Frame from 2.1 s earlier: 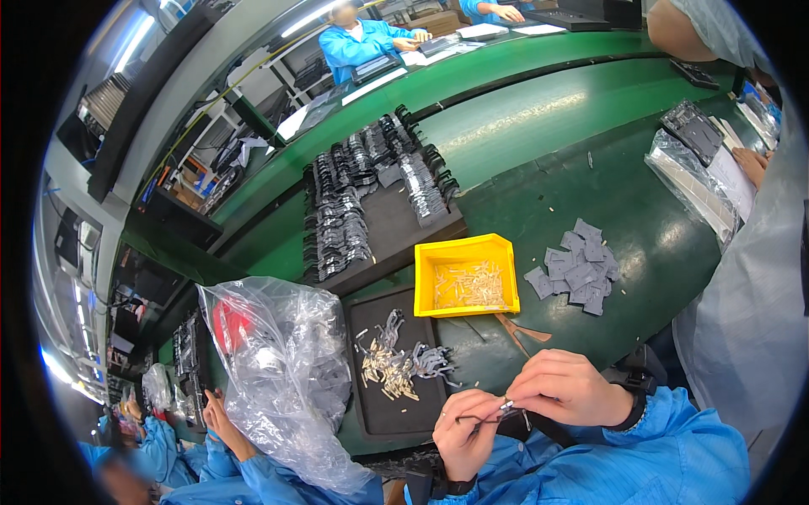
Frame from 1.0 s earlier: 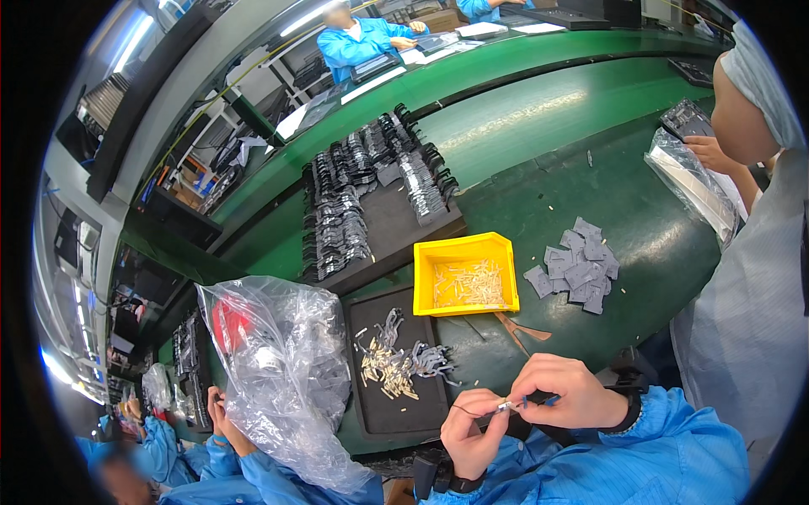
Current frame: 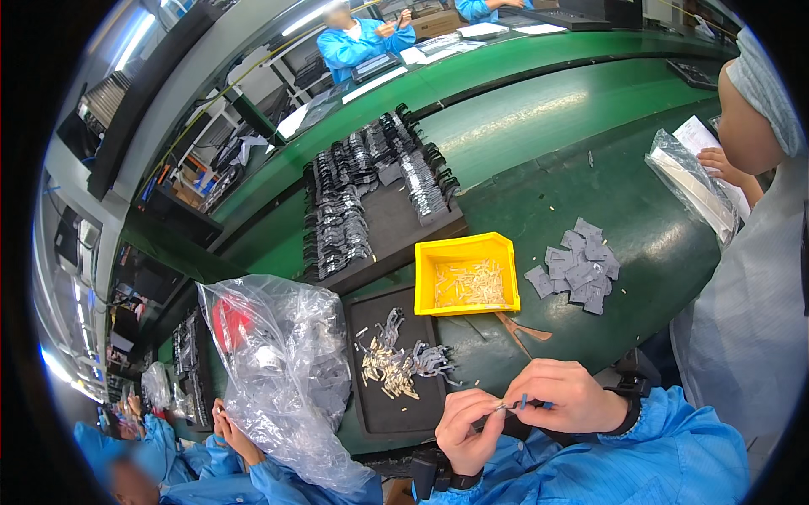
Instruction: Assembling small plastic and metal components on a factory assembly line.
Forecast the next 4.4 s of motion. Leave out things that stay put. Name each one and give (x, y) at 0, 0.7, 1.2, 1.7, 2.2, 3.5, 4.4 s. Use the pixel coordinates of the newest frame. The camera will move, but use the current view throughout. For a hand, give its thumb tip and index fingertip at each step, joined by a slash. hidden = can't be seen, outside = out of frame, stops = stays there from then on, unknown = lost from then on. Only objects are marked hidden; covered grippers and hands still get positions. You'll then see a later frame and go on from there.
small curved gray plastic part with wire: (516, 404) (506, 394) (505, 383) (507, 391) (519, 407) (510, 402) (495, 394)
left hand: (500, 406)/(493, 403) (498, 401)/(490, 398) (499, 400)/(489, 391) (503, 401)/(491, 395) (500, 425)/(512, 384) (506, 408)/(519, 386) (504, 396)/(505, 374)
right hand: (518, 410)/(515, 402) (512, 401)/(516, 393) (513, 392)/(512, 383) (515, 399)/(514, 389) (535, 394)/(521, 393) (523, 394)/(514, 387) (516, 394)/(512, 381)

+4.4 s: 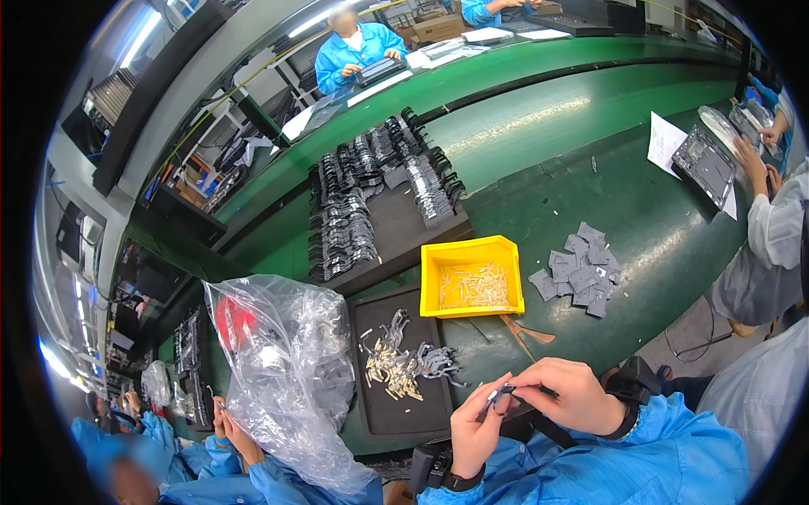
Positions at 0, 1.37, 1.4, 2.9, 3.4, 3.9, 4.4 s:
left hand: (507, 397)/(508, 375) (499, 405)/(498, 391) (499, 405)/(498, 391) (497, 404)/(488, 392) (496, 404)/(490, 392) (489, 397)/(485, 380) (502, 401)/(496, 378)
right hand: (520, 395)/(515, 381) (513, 410)/(512, 398) (513, 410)/(512, 398) (512, 410)/(511, 398) (513, 408)/(508, 399) (510, 403)/(503, 391) (516, 399)/(511, 389)

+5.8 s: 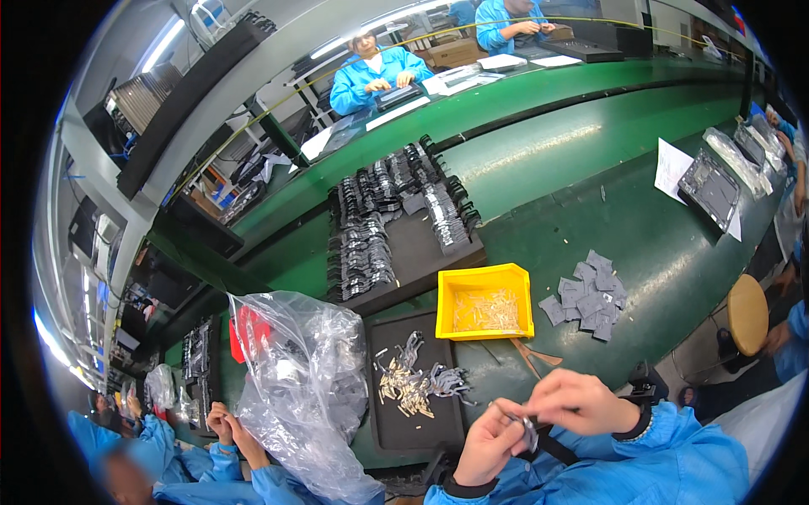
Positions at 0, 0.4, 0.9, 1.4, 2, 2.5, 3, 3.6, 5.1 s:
small curved gray plastic part with wire: (528, 432) (503, 351) hidden hidden hidden hidden hidden hidden hidden
pile of flat gray square pieces: (588, 297) (588, 297) (588, 297) (588, 297) (588, 297) (588, 297) (593, 293) (579, 263) (576, 268)
left hand: (517, 422)/(522, 409) (521, 425)/(528, 403) (533, 441)/(533, 433) (531, 440)/(535, 433) (513, 429)/(515, 422) (590, 379)/(577, 339) (593, 327)/(563, 279) (568, 273)/(556, 256) (547, 253)/(539, 240)
right hand: (543, 413)/(532, 406) (521, 334)/(520, 326) (405, 203)/(406, 199) (420, 194)/(417, 192) (513, 321)/(512, 311) (598, 345)/(618, 274) (581, 318)/(571, 267) (571, 264)/(568, 253) (630, 241)/(599, 225)

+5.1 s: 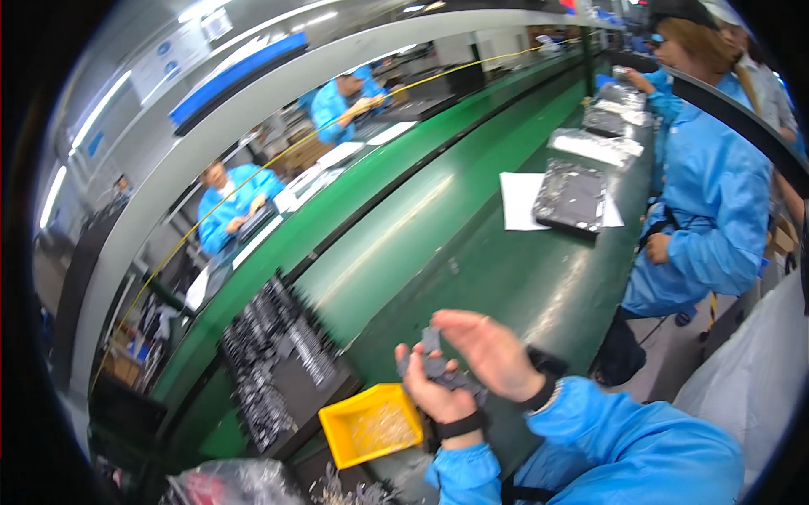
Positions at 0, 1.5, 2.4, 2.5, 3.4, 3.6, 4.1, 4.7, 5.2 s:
pile of flat gray square pieces: (437, 369) outside outside outside outside outside outside outside outside
small bunch of flat gray square pieces: hidden (428, 344) (427, 341) (430, 336) (442, 361) (442, 366) (442, 371) (447, 379) (472, 396)
left hand: (410, 360)/(401, 348) (444, 482)/(449, 465) (448, 477)/(452, 459) (448, 478)/(452, 459) (446, 490)/(453, 472) (444, 492)/(450, 473) (450, 487)/(454, 468) stops
right hand: (479, 323)/(444, 319) (415, 376)/(413, 353) (422, 353)/(429, 328) (423, 350)/(429, 326) (439, 370)/(444, 357) (439, 373)/(443, 357) (435, 376)/(447, 360) (434, 378)/(446, 363) (434, 386)/(443, 371)

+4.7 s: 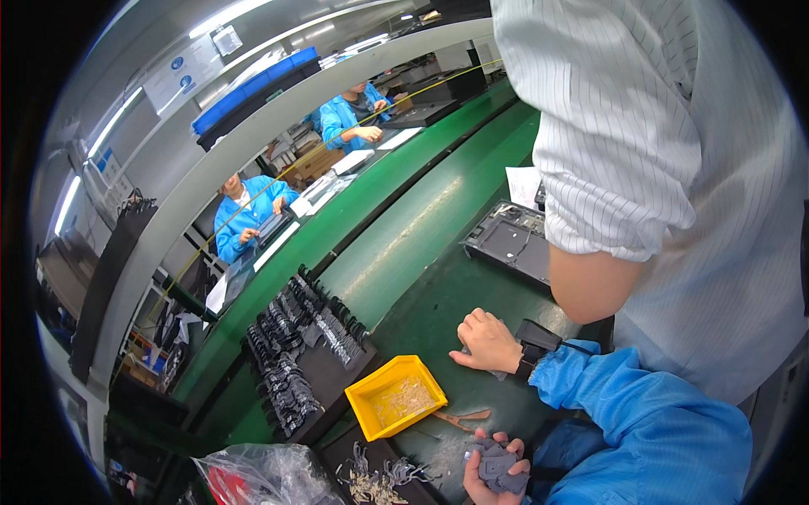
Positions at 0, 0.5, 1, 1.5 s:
small bunch of flat gray square pieces: (469, 352) (492, 367) (472, 362) (469, 346)
right hand: (456, 352)/(467, 337) (457, 359)/(465, 345) (465, 390)/(452, 364) (467, 365)/(450, 340)

